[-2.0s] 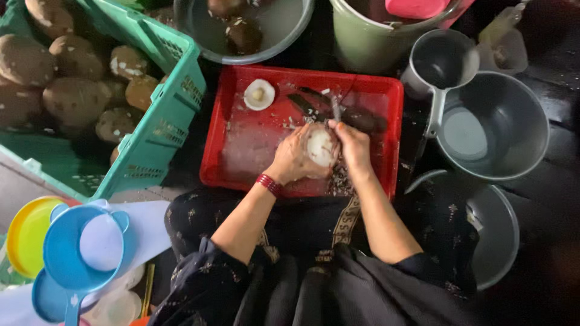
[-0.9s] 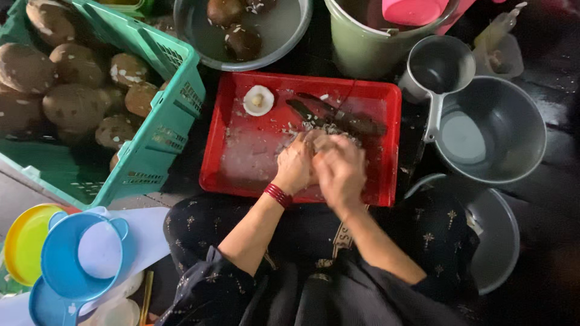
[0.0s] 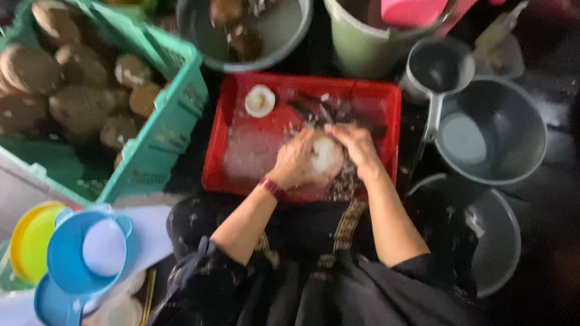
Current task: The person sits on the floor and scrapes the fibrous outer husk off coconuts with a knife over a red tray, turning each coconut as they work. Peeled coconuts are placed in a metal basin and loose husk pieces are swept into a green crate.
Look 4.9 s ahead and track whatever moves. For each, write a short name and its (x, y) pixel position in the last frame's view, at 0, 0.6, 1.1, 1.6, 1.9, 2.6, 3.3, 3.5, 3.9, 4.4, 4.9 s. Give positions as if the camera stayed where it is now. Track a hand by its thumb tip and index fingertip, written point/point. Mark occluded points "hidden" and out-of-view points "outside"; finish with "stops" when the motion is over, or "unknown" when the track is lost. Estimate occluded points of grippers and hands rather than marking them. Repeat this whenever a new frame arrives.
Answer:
small peeling knife: (327, 116) (308, 147) (337, 115) (327, 126) (320, 133) (307, 146) (353, 123) (352, 119) hidden hidden hidden
left hand: (326, 179)/(320, 136) (336, 160)/(329, 132) (336, 170)/(322, 135) (332, 168)/(322, 129) (336, 170)/(327, 133) (338, 172)/(333, 136) (329, 187)/(331, 142) (336, 178)/(324, 132) (328, 161)/(326, 131) (340, 172)/(324, 128) (337, 173)/(318, 125)
right hand: (331, 136)/(328, 132) (325, 155)/(328, 146) (338, 138)/(336, 133) (336, 137)/(334, 128) (336, 140)/(333, 137) (329, 146)/(331, 137) (358, 129)/(343, 129) (348, 137)/(341, 132) (335, 144)/(337, 139) (343, 149)/(341, 145) (334, 140)/(347, 128)

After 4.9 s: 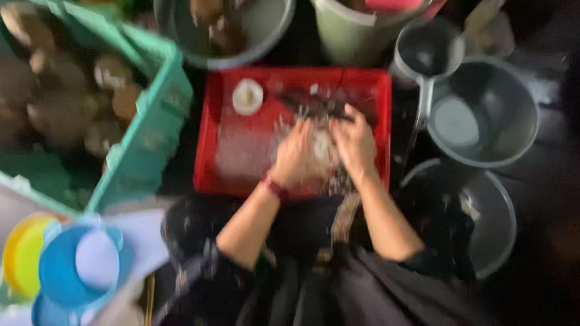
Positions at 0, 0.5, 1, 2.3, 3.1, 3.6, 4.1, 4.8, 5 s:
peeled white coconut: (322, 148) (318, 148) (316, 145) (310, 145) (307, 142) (307, 145) (310, 143) (248, 33) (253, 42)
small peeling knife: hidden (335, 115) hidden (334, 112) (333, 110) (298, 132) (341, 127) hidden hidden
left hand: (331, 166)/(309, 118) (329, 174)/(302, 121) (316, 155)/(315, 123) (329, 174)/(312, 137) (322, 168)/(289, 127) (316, 151)/(293, 121) (323, 164)/(298, 125) (257, 48)/(257, 13) (271, 57)/(267, 34)
right hand: (325, 132)/(338, 119) (343, 130)/(335, 126) (321, 138)/(320, 131) (340, 127)/(331, 126) (340, 127)/(333, 125) (314, 145)/(313, 133) (341, 138)/(341, 128) (267, 42)/(267, 36) (268, 41)/(265, 13)

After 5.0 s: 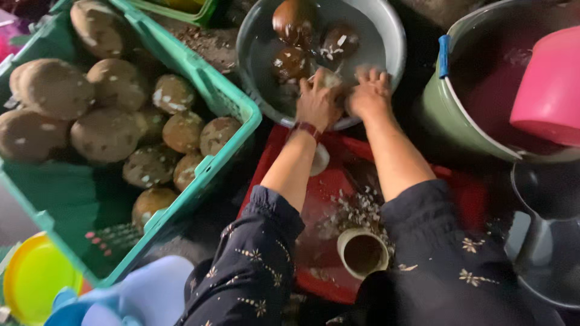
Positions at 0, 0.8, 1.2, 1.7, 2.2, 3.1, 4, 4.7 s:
peeled white coconut: (326, 83) (302, 71) (308, 164) (314, 185) (320, 193) (141, 229) (78, 284) (75, 280)
large knife with wooden handle: (398, 182) (398, 182) (399, 183) (405, 197) (352, 240) (153, 284) (213, 253) (360, 206)
left hand: (341, 104)/(344, 80) (291, 74)/(300, 66) (297, 175)/(306, 154) (284, 180)/(311, 166) (293, 183)/(321, 173) (67, 245)/(128, 200) (120, 267)/(38, 270) (115, 276)/(53, 259)
right hand: (343, 89)/(350, 59) (408, 164)/(408, 162) (418, 205)/(417, 185) (409, 202)/(425, 195) (364, 273)/(362, 251) (208, 294)/(210, 259) (241, 261)/(246, 240) (364, 222)/(372, 221)

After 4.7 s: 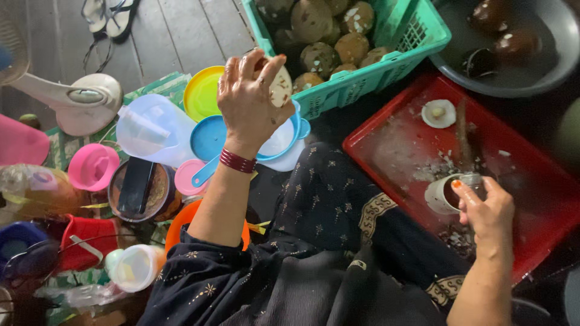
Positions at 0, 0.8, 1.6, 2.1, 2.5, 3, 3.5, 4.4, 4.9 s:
peeled white coconut: (273, 85) (471, 161) (448, 173) (434, 158) (467, 184) (475, 195) (464, 177) (439, 217) (525, 260)
large knife with wooden handle: (468, 163) (449, 178) (468, 192) (492, 210) (486, 216) (479, 222) stops
left hand: (286, 103)/(282, 57) (439, 127)/(471, 136) (435, 145)/(453, 150) (415, 132)/(437, 138) (471, 191)/(470, 163) (440, 150)/(463, 161) (444, 152)/(467, 155) (400, 194)/(407, 183) (495, 267)/(493, 233)
right hand: (456, 184)/(461, 189) (437, 204)/(438, 193) (449, 208)/(471, 205) (478, 220)/(499, 223) (456, 212)/(488, 165) (533, 228)/(527, 191) (473, 198)/(495, 184) (480, 240)/(487, 215) (521, 263)/(544, 245)

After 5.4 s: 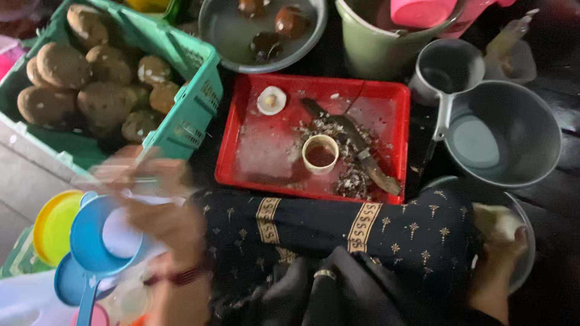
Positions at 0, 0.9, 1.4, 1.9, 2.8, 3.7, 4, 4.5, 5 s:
dark brown coconut with white flecks: (265, 46) (265, 46) (265, 46) (265, 46) (269, 54) (249, 35) (246, 32) (244, 35) (250, 37)
right hand: (518, 207)/(520, 206) (498, 172)/(507, 167) (494, 187)/(501, 181) (492, 191)/(497, 186) (371, 159)/(369, 146) (372, 157)/(368, 147) (371, 157)/(367, 147) (298, 59)/(288, 27) (281, 32)/outside

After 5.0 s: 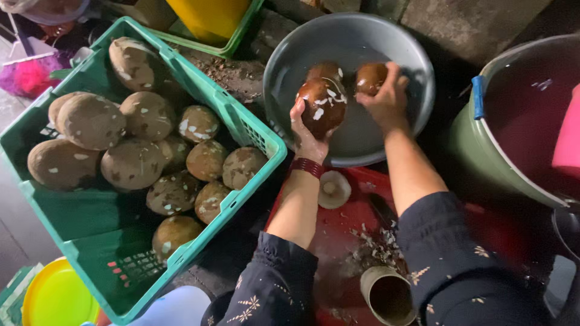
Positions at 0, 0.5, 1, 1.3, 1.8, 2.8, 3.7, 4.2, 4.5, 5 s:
large knife with wooden handle: hidden hidden hidden hidden hidden hidden (457, 296) (512, 289) stops
dark brown coconut with white flecks: (321, 103) (321, 105) (316, 104) (318, 99) (308, 102) (312, 107) (404, 265) (391, 275) (393, 271) (390, 267)
brown coconut: (325, 74) (325, 74) (325, 74) (325, 74) (325, 74) (383, 114) (332, 226) stops
brown coconut: (373, 81) (388, 86) (384, 96) (375, 185) (296, 269) stops
left hand: (298, 104)/(309, 87) (288, 103)/(312, 89) (286, 104)/(308, 90) (284, 101)/(309, 86) (279, 108)/(299, 94) (282, 107)/(304, 91) (400, 277)/(370, 236) (394, 298)/(368, 242) (395, 299)/(377, 236) (393, 288)/(367, 233)
right hand: (353, 88)/(387, 53) (433, 80)/(390, 68) (422, 93)/(400, 74) (403, 178)/(383, 148) (354, 105)/(344, 80) (417, 103)/(407, 88) (426, 262)/(427, 255) (424, 274)/(419, 253) (415, 271)/(426, 246) (454, 271)/(443, 256)

